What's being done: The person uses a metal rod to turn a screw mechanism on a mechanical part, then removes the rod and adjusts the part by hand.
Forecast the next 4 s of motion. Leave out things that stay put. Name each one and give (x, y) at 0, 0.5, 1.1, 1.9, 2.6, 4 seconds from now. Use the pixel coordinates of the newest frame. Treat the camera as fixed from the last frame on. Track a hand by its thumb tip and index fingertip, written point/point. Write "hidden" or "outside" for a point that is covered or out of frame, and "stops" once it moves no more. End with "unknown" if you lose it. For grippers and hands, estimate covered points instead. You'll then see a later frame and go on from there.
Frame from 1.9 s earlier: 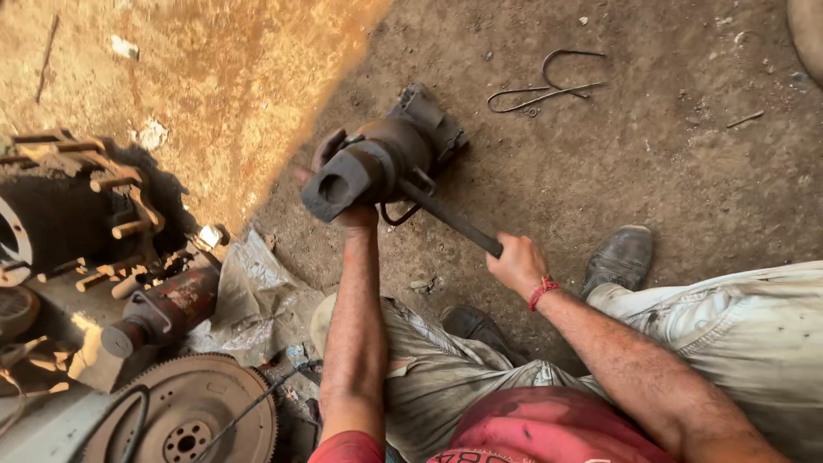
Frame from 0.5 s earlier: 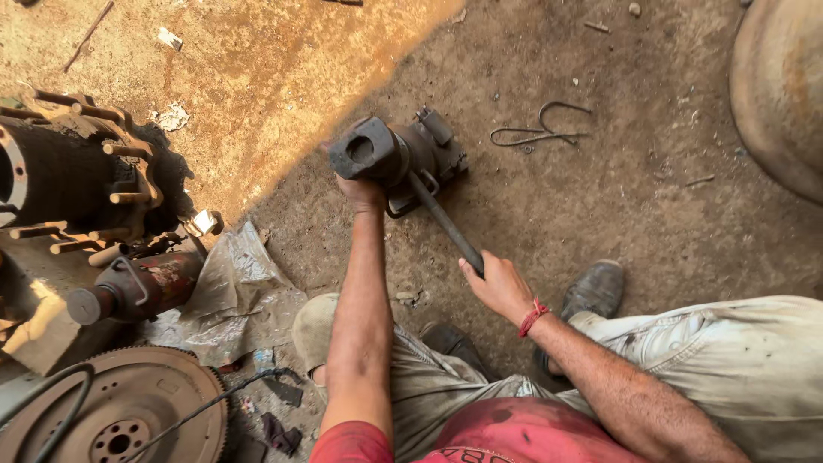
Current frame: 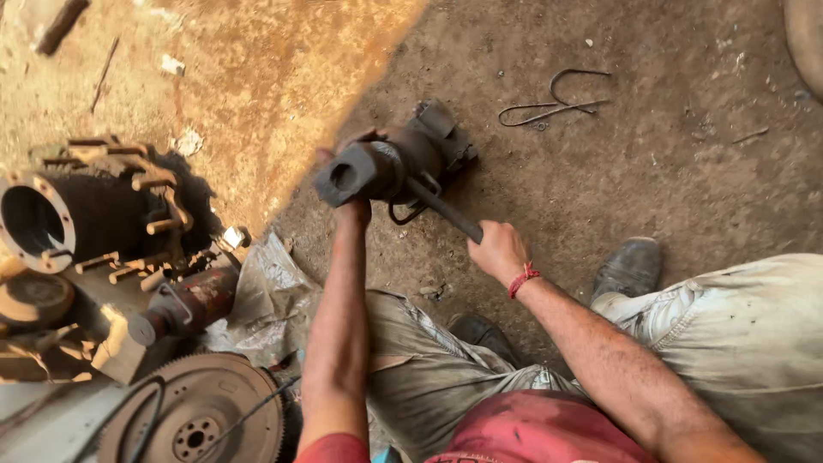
hydraulic bottle jack: (399, 159) (382, 169) (400, 162) (404, 169) (390, 170) (378, 169)
straight metal rod: (457, 219) (451, 253) (460, 238) (448, 249) (425, 252) (416, 250)
left hand: (303, 146)/(364, 141) (293, 165)/(352, 138) (307, 127)/(382, 133) (323, 117)/(387, 146) (337, 171)/(374, 150) (336, 162)/(360, 143)
right hand: (472, 232)/(480, 233) (467, 237)/(471, 236) (463, 250)/(475, 256) (454, 257)/(468, 270) (456, 250)/(459, 253) (453, 249)/(454, 248)

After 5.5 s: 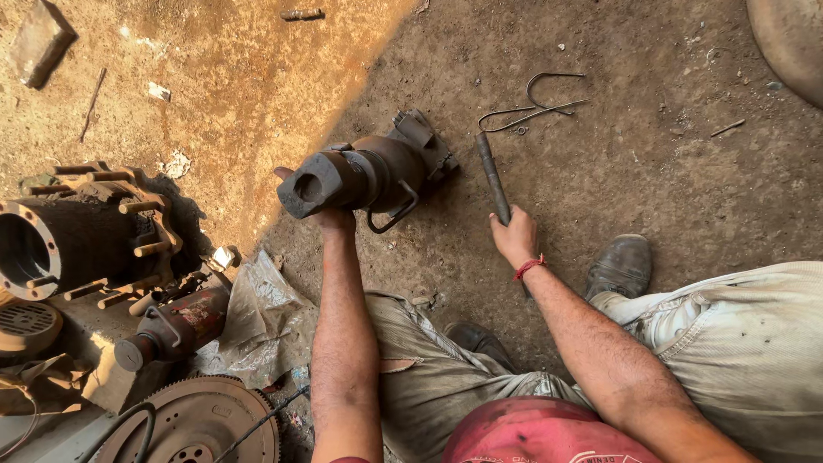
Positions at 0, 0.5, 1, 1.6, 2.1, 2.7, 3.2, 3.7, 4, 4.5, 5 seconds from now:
hydraulic bottle jack: (373, 171) (367, 179) (398, 138) (398, 138) (398, 138) (398, 138) (398, 138) (398, 138) (398, 138) (405, 148) (395, 149)
straight metal rod: (502, 206) (523, 163) (523, 163) (523, 163) (523, 163) (533, 136) (532, 136) (513, 103) outside stops
left hand: (283, 189)/(294, 159) (270, 174)/(318, 143) (213, 48)/(207, 36) (43, 55)/(110, 85) outside/(65, 9) outside/(316, 9) (298, 5)/(312, 21) outside/(308, 9) (355, 48)/(358, 56) (380, 89)/(375, 132) (386, 109)/(381, 141)
right hand: (491, 214)/(503, 220) (469, 176)/(472, 172) (423, 153)/(426, 158) (444, 146)/(442, 151) (323, 97)/(326, 102) (509, 117)/(524, 120) (518, 146)/(541, 134) (475, 160)/(485, 157) (433, 109)/(408, 138) (372, 106)/(361, 126) (357, 100)/(348, 122)

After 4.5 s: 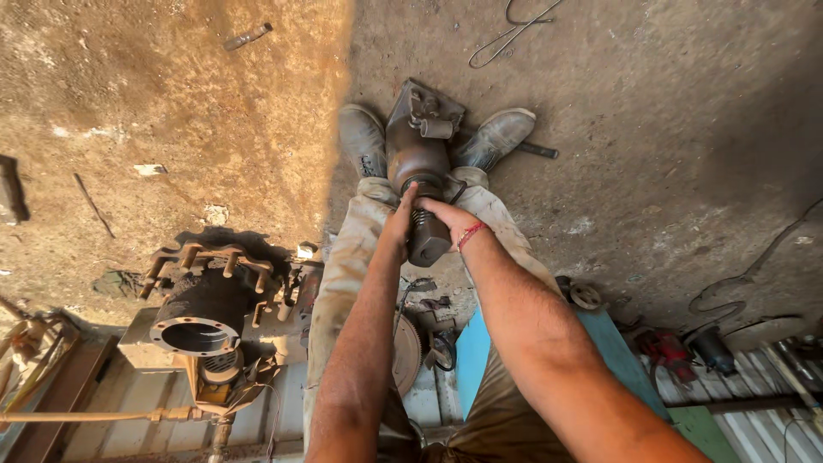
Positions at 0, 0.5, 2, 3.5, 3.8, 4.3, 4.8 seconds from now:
left hand: (412, 187)/(417, 201) (417, 186)/(426, 203) (405, 179)/(423, 186) (408, 185)/(424, 193) (413, 186)/(427, 194) (406, 190)/(425, 202) (445, 208)/(446, 223)
right hand: (415, 201)/(412, 213) (404, 209)/(404, 222) (411, 201)/(409, 211) (415, 204)/(416, 217) (417, 206)/(417, 219) (422, 195)/(418, 212) (472, 205)/(465, 198)

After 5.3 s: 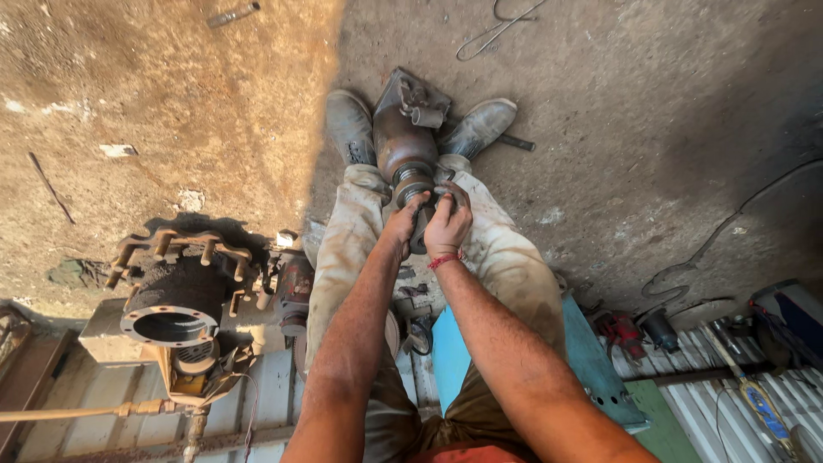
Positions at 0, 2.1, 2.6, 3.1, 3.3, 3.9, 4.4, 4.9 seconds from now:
hydraulic bottle jack: (408, 152) (405, 238) stops
U-shaped wire hook: (504, 14) (504, 14) (504, 14) (504, 14) (504, 14) (430, 39) (480, 176) (456, 188)
left hand: (425, 195)/(428, 207) (457, 269)/(434, 255) (504, 259)/(496, 246) (647, 272)/(627, 257) (618, 259)/(602, 248) (483, 204)/(494, 188) (474, 189)/(488, 175) (448, 205)/(463, 179)
right hand: (448, 194)/(442, 185) (388, 182)/(351, 174) (350, 173)/(331, 161) (586, 271)/(580, 263) (491, 97)/(475, 89) (444, 51)/(436, 44) (483, 215)/(460, 195) (435, 210)/(430, 196)

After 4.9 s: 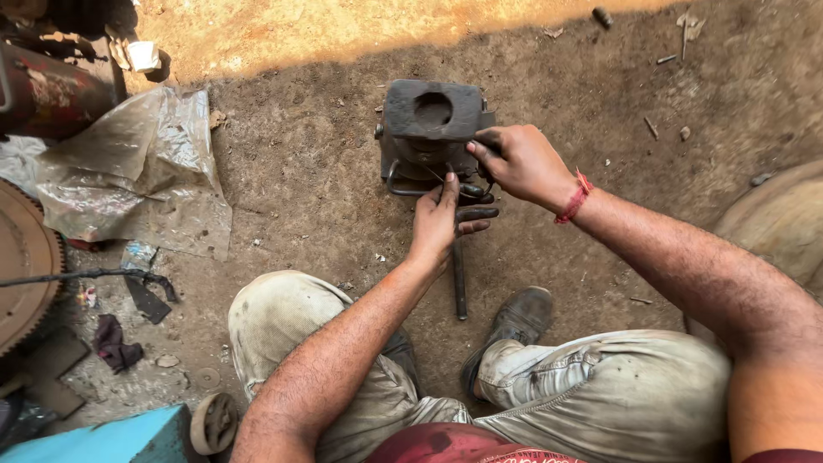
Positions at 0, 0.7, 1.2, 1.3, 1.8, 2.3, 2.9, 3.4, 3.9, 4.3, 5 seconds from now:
U-shaped wire hook: (463, 183) (468, 141) (455, 116) (454, 104) (454, 32) (402, 202) (421, 183) (422, 182) (451, 189) (447, 186) (445, 180)
left hand: (450, 174)/(473, 187) (420, 140)/(439, 145) (414, 123)/(428, 129) (412, 113)/(429, 114) (441, 34)/(463, 25) (372, 179)/(373, 209) (423, 137)/(418, 155) (429, 131)/(422, 150) (438, 130)/(428, 146) (428, 131)/(424, 148) (421, 135)/(433, 163)
right hand: (469, 148)/(474, 141) (430, 106)/(425, 92) (421, 85)/(416, 73) (416, 73)/(403, 67) outside (417, 180)/(408, 188) (459, 154)/(447, 158) (461, 153)/(450, 155) (482, 152)/(461, 158) (471, 151)/(449, 152) (472, 129)/(461, 140)

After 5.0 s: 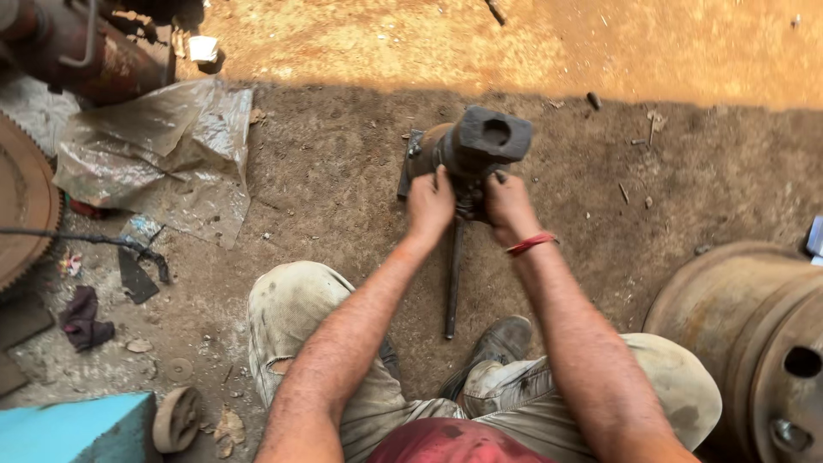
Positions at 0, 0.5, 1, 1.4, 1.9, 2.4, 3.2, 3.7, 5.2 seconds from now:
U-shaped wire hook: (469, 206) (506, 84) (469, 210) (462, 196) (467, 166) (460, 183) (448, 211) (461, 203) (463, 210)
left hand: (443, 169)/(448, 196) (517, 96)/(535, 98) (451, 209)/(459, 220) (450, 189)/(455, 199) (456, 158)/(470, 160) (505, 131)/(519, 135) (429, 167)/(426, 194) (451, 161)/(437, 178) (454, 168)/(443, 190)
right hand: (485, 171)/(474, 179) (495, 47)/(488, 55) (485, 188)/(486, 193) (475, 163)/(476, 169) (464, 129)/(467, 129) (560, 72)/(555, 73) (463, 182)/(456, 199) (478, 181)/(464, 192) (487, 177)/(469, 199)

